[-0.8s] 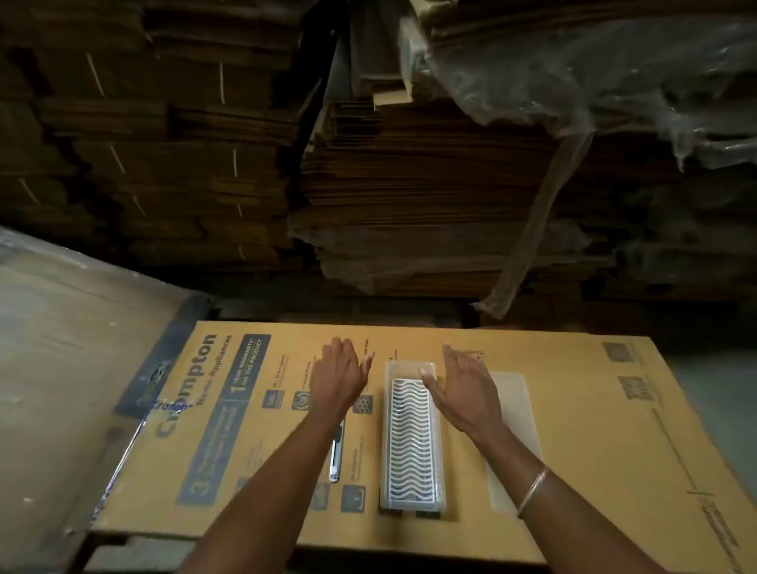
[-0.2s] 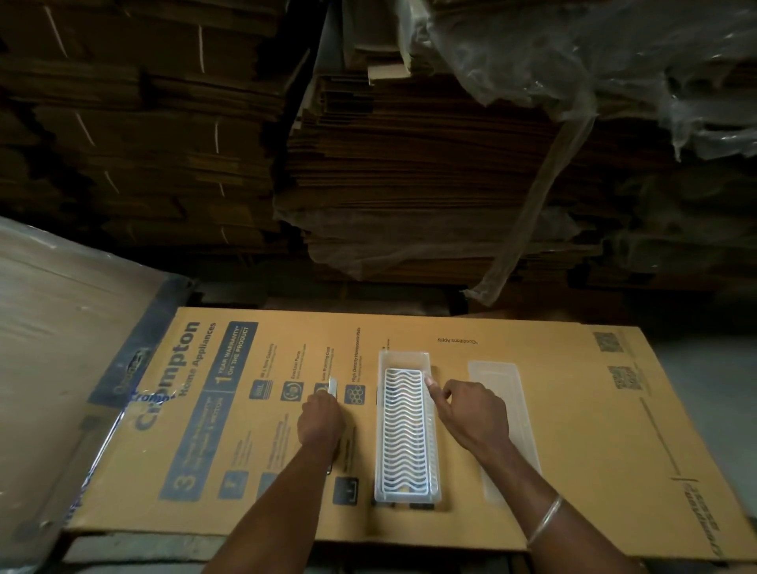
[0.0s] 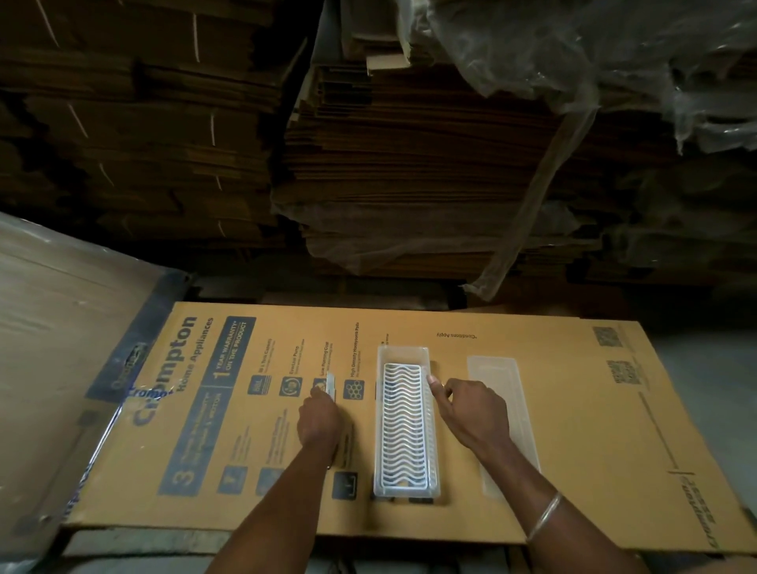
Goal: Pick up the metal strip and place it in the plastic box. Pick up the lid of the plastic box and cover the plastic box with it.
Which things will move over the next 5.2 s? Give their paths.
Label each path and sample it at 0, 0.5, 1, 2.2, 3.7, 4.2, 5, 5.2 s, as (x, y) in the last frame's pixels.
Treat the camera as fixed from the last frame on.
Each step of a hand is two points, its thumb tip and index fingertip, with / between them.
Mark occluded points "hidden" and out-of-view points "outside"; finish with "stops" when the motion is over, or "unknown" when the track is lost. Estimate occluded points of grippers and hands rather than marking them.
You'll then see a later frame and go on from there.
metal strip (slim utility knife): (331, 420) (335, 399) (350, 363) (402, 404) (404, 422) stops
translucent plastic lid: (504, 424) (504, 424) (504, 424) (504, 424) (501, 422) (454, 403) (406, 417) (406, 419)
left hand: (324, 403)/(317, 397) (340, 388)/(333, 391) (356, 357)/(343, 342) (398, 401)/(396, 386) (397, 392)/(394, 380) (377, 403)/(371, 397) (388, 494)/(369, 465) (384, 498)/(371, 467)
right hand: (432, 377)/(449, 404) (431, 372)/(445, 396) (423, 366)/(438, 389) (454, 379)/(469, 409) (472, 428)/(512, 397) (417, 410)/(463, 369) (370, 422)/(414, 379) (370, 425)/(414, 380)

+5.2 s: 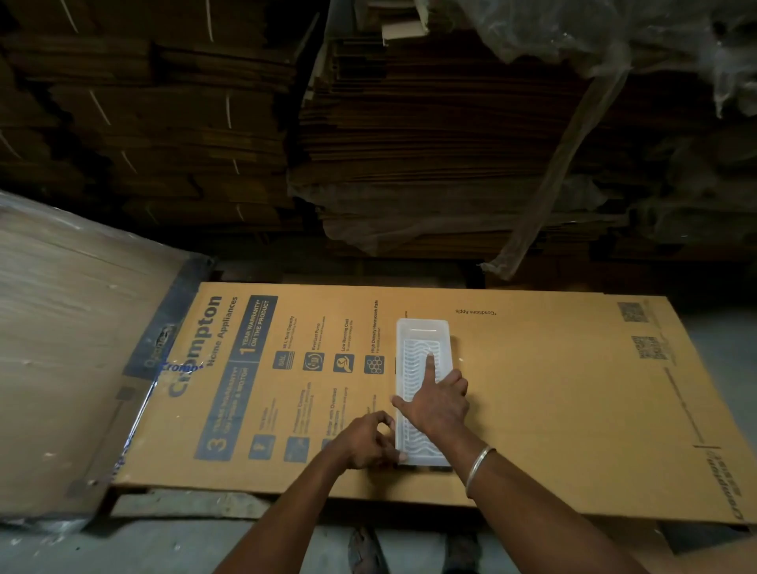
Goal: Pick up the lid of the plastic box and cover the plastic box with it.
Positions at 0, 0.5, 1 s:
left hand: (405, 463)/(393, 435) (403, 464)/(394, 425) (399, 460)/(400, 383)
right hand: (391, 396)/(434, 354) (435, 372)/(437, 331) (429, 377)/(440, 319)

